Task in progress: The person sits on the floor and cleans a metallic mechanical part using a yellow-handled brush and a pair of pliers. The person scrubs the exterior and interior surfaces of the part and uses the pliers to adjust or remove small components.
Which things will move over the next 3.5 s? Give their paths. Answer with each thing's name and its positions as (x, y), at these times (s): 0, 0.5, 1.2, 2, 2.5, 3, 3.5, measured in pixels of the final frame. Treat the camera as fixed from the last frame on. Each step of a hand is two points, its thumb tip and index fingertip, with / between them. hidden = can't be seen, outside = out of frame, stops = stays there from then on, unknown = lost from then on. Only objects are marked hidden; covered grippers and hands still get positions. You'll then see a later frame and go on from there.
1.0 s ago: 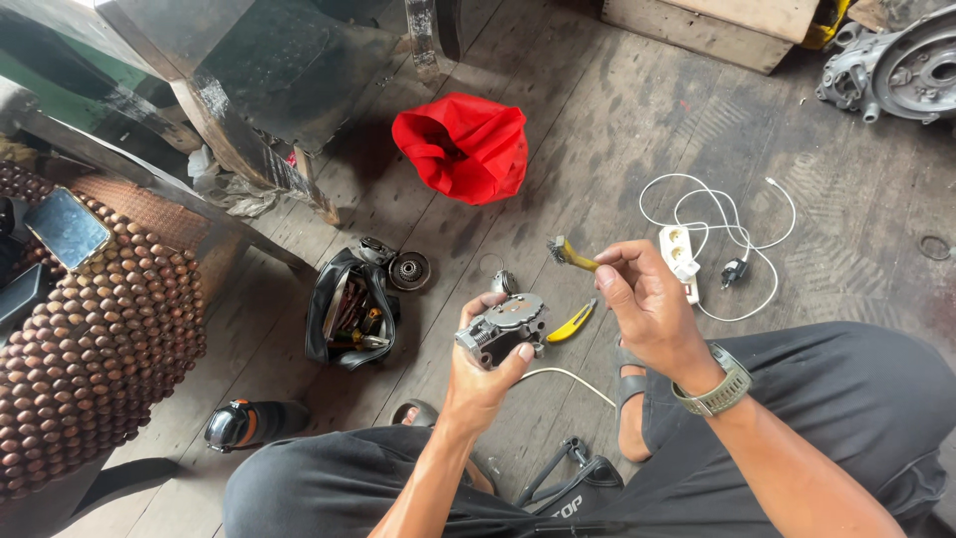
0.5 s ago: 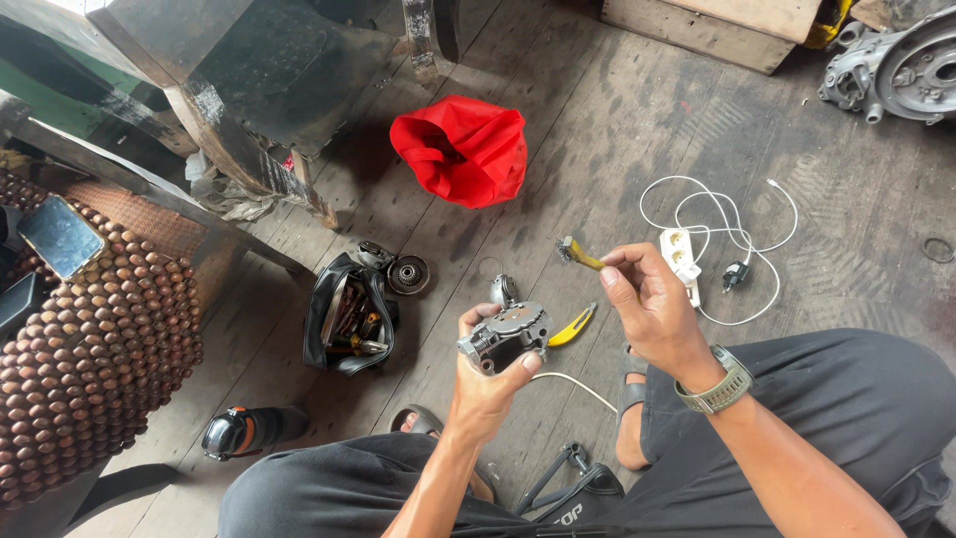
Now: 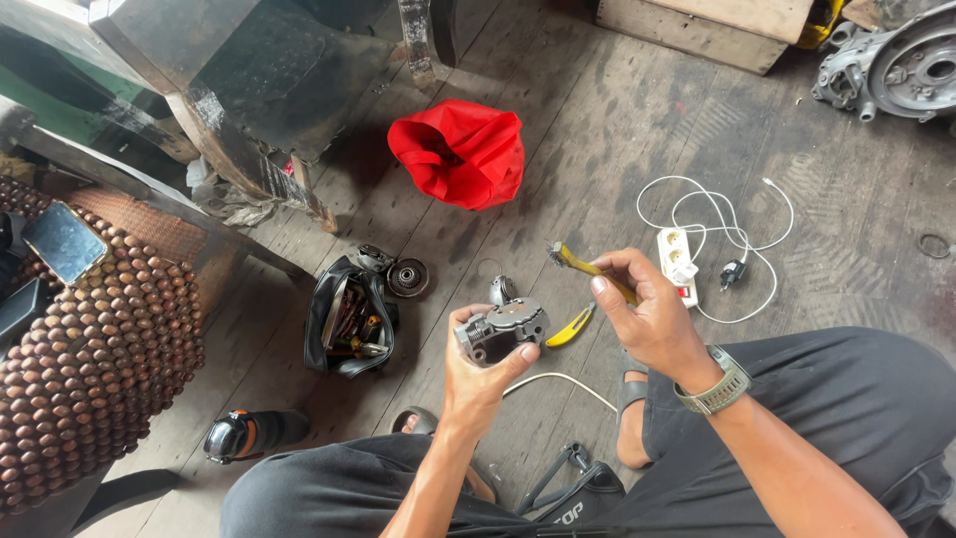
gray metal mechanical part: (502, 332) (495, 332) (478, 327) (495, 335) (485, 331) (497, 328) (493, 330)
yellow-handled brush: (589, 269) (589, 273) (593, 280) (581, 293) (583, 292) (591, 295) (587, 279)
left hand: (536, 349)/(490, 310) (536, 353)/(482, 308) (513, 340)/(460, 310) (531, 349)/(481, 320) (517, 341)/(476, 317) (545, 355)/(481, 310) (525, 342)/(483, 313)
right hand: (597, 280)/(595, 267) (591, 284)/(591, 271) (584, 289)/(595, 283) (577, 303)/(584, 301) (578, 302)/(593, 304) (590, 296)/(612, 296) (572, 283)/(601, 279)

